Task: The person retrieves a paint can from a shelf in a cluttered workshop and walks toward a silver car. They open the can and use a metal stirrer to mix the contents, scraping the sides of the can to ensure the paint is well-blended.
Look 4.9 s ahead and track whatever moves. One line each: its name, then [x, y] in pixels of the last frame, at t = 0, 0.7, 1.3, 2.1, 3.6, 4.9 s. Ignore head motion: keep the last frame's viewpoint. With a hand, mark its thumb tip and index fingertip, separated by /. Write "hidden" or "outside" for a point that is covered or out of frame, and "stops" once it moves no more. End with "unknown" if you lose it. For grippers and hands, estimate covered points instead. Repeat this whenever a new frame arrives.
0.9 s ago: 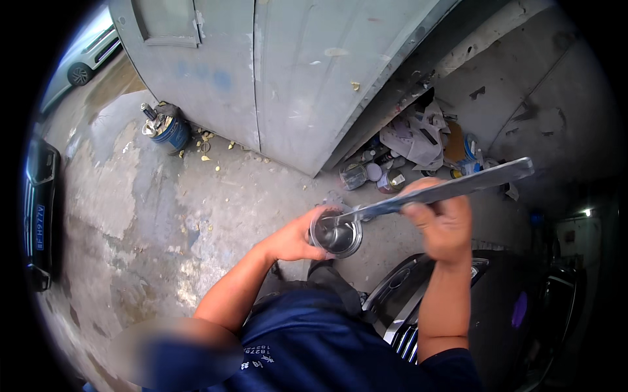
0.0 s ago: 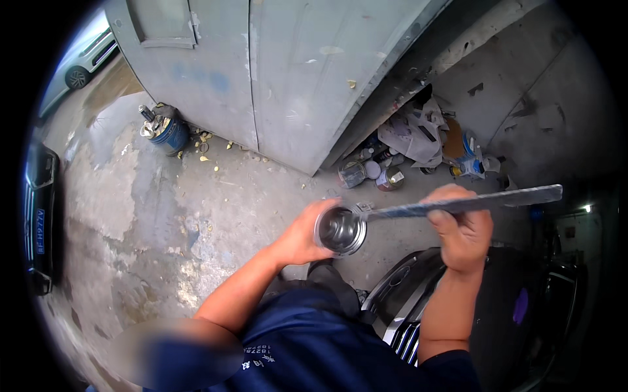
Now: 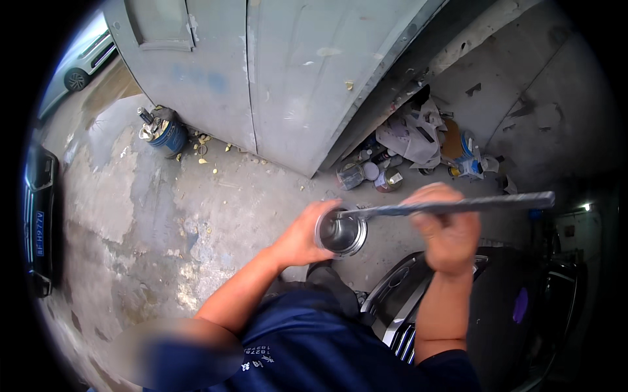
clear plastic cup of paint: [341, 231] [338, 223] [337, 221] [334, 219] [333, 223] [331, 205]
long flat metal stirrer: [444, 207] [418, 244] [413, 230] [462, 214] [448, 236] [426, 207]
left hand: [334, 256]/[337, 205] [337, 247]/[332, 199] [340, 250]/[328, 199] [336, 247]/[328, 198] [335, 247]/[331, 197] [341, 228]/[317, 179]
right hand: [413, 225]/[416, 214] [390, 234]/[390, 224] [382, 228]/[388, 213] [420, 227]/[427, 214] [411, 240]/[415, 229] [473, 209]/[472, 196]

